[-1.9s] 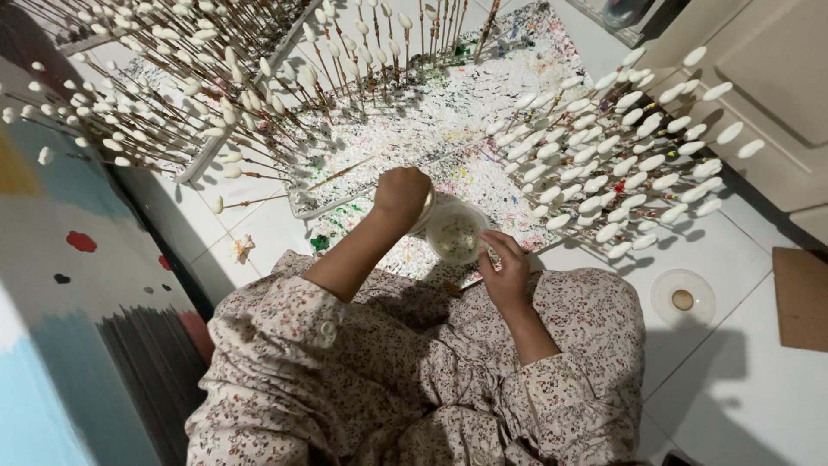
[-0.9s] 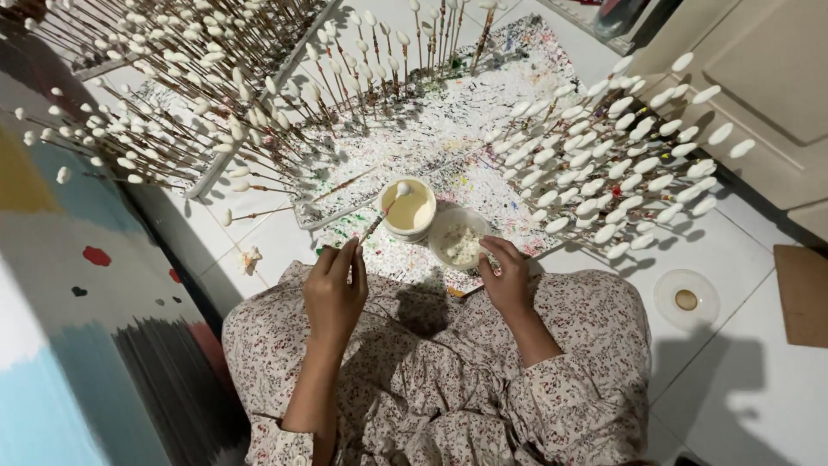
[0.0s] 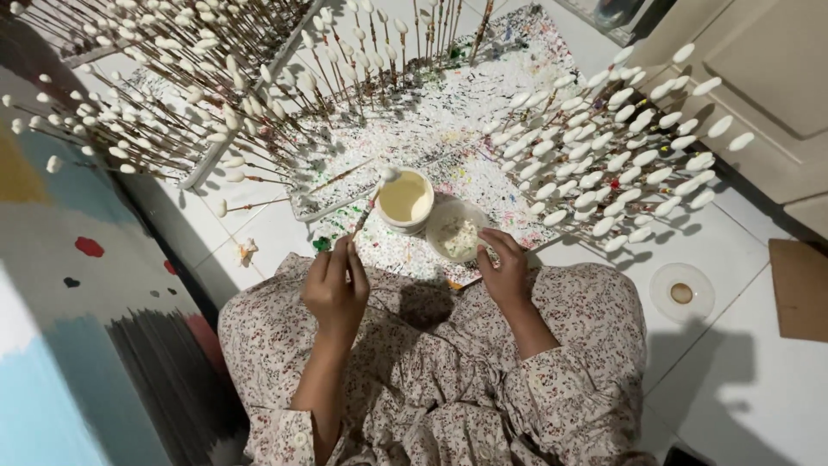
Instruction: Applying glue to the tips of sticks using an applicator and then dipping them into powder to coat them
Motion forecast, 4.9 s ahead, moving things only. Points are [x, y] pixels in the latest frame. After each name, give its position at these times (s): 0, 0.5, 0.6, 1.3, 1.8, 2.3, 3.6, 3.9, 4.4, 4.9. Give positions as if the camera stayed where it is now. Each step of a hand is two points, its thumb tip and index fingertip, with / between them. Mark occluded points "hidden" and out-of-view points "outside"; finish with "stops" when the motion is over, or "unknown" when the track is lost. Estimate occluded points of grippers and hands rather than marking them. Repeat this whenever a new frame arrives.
thin brown stick with white tip: [370, 207] [369, 207] [384, 219] [384, 219] [382, 214] [380, 214] [398, 219] [422, 239] [446, 280] hidden
left hand: [346, 244]/[348, 237] [348, 244]/[348, 235] [364, 248]/[365, 245] [367, 249]/[367, 246] [357, 248]/[359, 244] [357, 245]/[358, 241] [363, 246]/[363, 236] [385, 266]/[388, 260] [393, 259]/[397, 273] [481, 204]/[479, 204]
right hand: [482, 245]/[478, 233] [482, 245]/[478, 233] [482, 246]/[479, 234] [484, 246]/[481, 231] [485, 244]/[482, 231] [483, 246]/[480, 233] [486, 250]/[483, 237] [487, 250]/[483, 237] [486, 248]/[483, 234] [497, 246]/[498, 233]

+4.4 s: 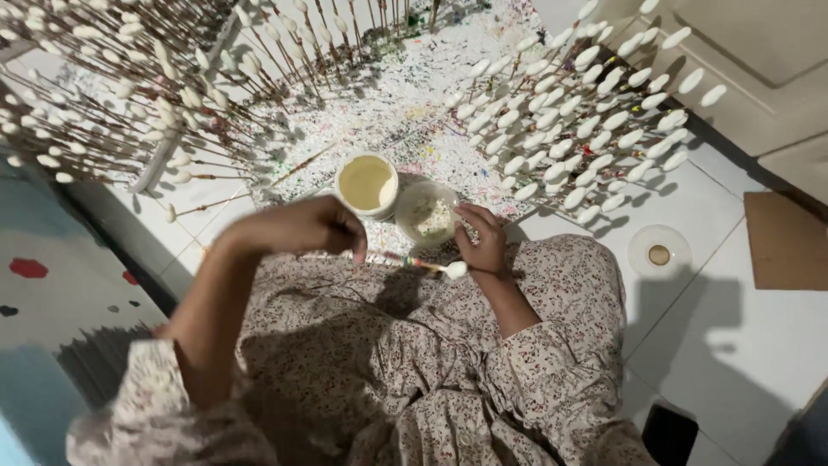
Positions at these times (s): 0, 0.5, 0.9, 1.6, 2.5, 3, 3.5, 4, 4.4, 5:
thin brown stick with white tip: [411, 261] hidden hidden hidden hidden [412, 216] stops
left hand: [352, 246]/[359, 259] [446, 176]/[444, 176] [441, 192]/[441, 196] [441, 200]/[443, 203] [406, 203]/[412, 212] [389, 244]/[387, 233] [394, 248]/[393, 239] stops

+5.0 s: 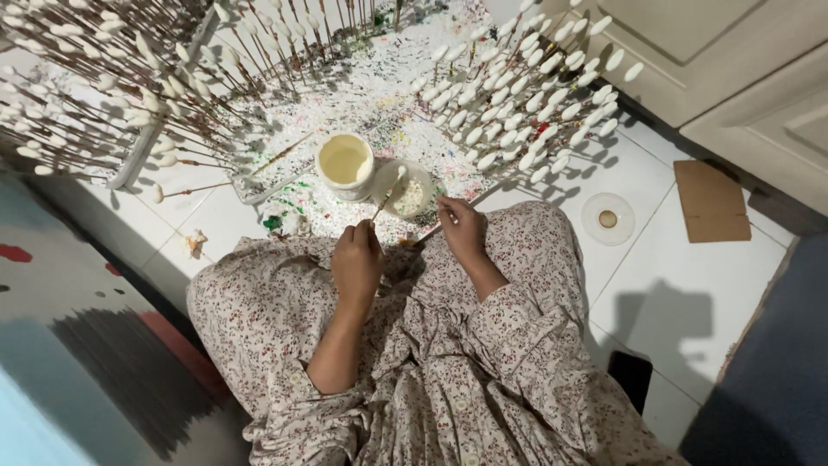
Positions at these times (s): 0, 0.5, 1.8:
thin brown stick with white tip: [387, 197] [392, 199] [511, 167]
left hand: [369, 226]/[368, 225] [375, 232]/[378, 233] [374, 214]/[372, 204]
right hand: [441, 212]/[438, 198] [402, 204]/[401, 196] [496, 182]/[497, 176]

